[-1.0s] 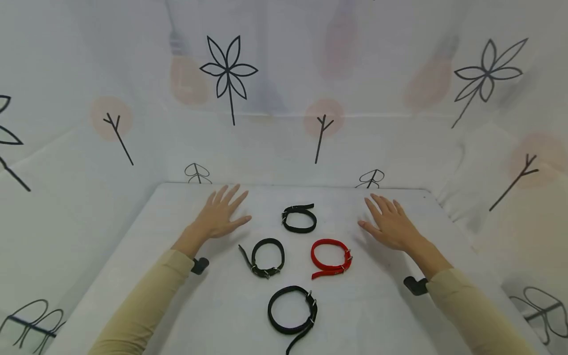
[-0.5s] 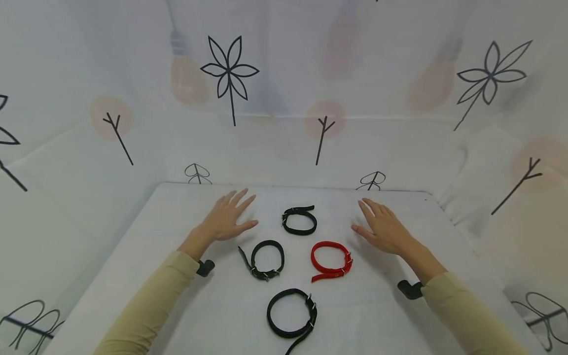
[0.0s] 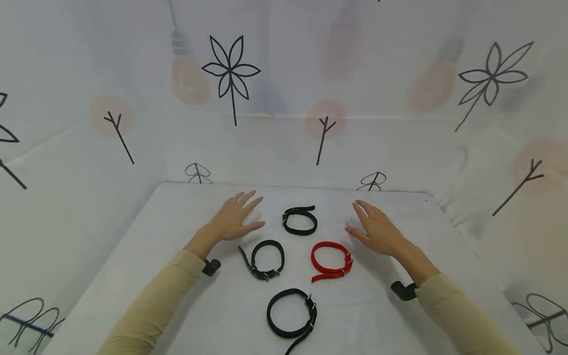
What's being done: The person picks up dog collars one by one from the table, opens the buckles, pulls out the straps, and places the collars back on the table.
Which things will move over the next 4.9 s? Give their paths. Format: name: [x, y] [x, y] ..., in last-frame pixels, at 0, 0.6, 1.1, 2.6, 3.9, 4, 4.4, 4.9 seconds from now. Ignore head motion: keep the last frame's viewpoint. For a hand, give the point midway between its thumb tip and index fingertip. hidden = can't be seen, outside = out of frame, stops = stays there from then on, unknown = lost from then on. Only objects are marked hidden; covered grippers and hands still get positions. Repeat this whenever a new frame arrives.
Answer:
left hand: [270, 211] [280, 215] [288, 217] [294, 216] stops
right hand: [359, 217] [352, 219] [343, 221] [321, 227] [316, 233] [317, 231] [322, 225] [324, 223]

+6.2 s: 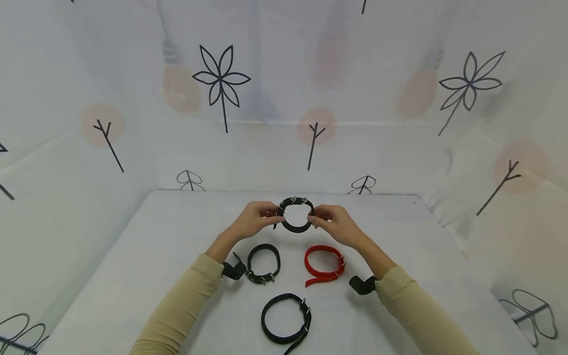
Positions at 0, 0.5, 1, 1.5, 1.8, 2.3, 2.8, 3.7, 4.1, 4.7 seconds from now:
left hand: [292, 218] [294, 225] [294, 218] [292, 215] [292, 217] [299, 217] [307, 215] [304, 211] [301, 209] [299, 209]

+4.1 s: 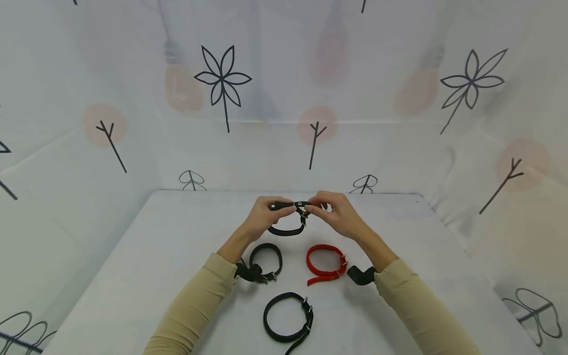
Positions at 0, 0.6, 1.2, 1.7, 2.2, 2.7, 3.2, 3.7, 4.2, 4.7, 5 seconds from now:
left hand: [303, 208] [300, 208] [302, 212] [299, 211] [294, 208] [293, 201] [307, 212] [306, 212] [308, 215] [305, 212] [306, 211]
right hand: [314, 211] [315, 208] [310, 213] [315, 209] [319, 203] [325, 198] [322, 199] [315, 204] [311, 206] [315, 199] [316, 199]

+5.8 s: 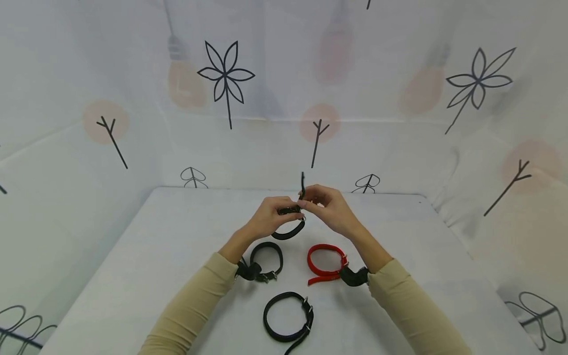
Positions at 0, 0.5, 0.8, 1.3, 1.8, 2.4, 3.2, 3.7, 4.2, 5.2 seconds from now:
black dog collar: [291, 219] [287, 210] [290, 207] [289, 208] [292, 210] [294, 212] [298, 216] [297, 218] [296, 221] [300, 214]
left hand: [311, 216] [306, 202] [305, 199] [303, 204] [303, 203] [300, 204] [304, 207] [302, 210] [299, 205] [249, 184]
right hand: [308, 201] [309, 213] [310, 210] [313, 213] [312, 211] [312, 211] [309, 212] [312, 212] [315, 214] [352, 195]

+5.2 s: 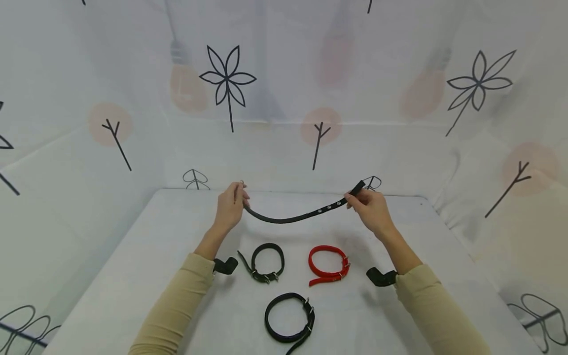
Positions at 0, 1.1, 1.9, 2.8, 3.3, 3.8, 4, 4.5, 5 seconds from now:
black dog collar: [302, 217] [298, 193] [299, 198] stops
left hand: [251, 187] [240, 191] [250, 190] [241, 196] [243, 202] [255, 216] [258, 223] [265, 239] [266, 249]
right hand: [354, 198] [358, 191] [354, 195] [361, 200] [360, 204] [348, 213] [338, 219] [315, 237] [292, 259]

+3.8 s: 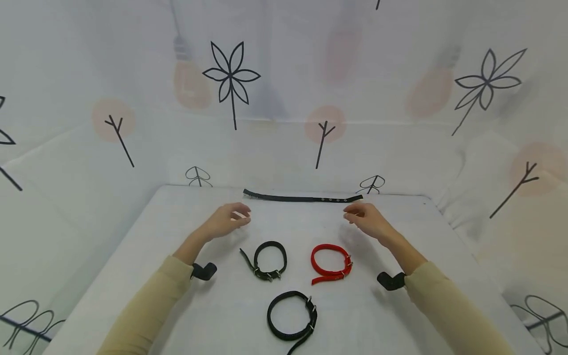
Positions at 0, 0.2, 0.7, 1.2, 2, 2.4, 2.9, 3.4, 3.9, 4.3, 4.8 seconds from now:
dark green dog collar: [270, 261] [270, 261] [270, 261] [270, 261] [276, 260] [284, 256] [284, 244] [282, 228] [291, 225] [295, 224] [295, 225]
left hand: [258, 217] [261, 223] [269, 240] [270, 250] [274, 250] [283, 251] [281, 242] [280, 226] [285, 221] [291, 227] [292, 228]
right hand: [353, 214] [343, 220] [319, 238] [296, 260] [297, 256] [305, 254] [305, 237] [305, 230] [311, 225] [315, 222] [314, 220]

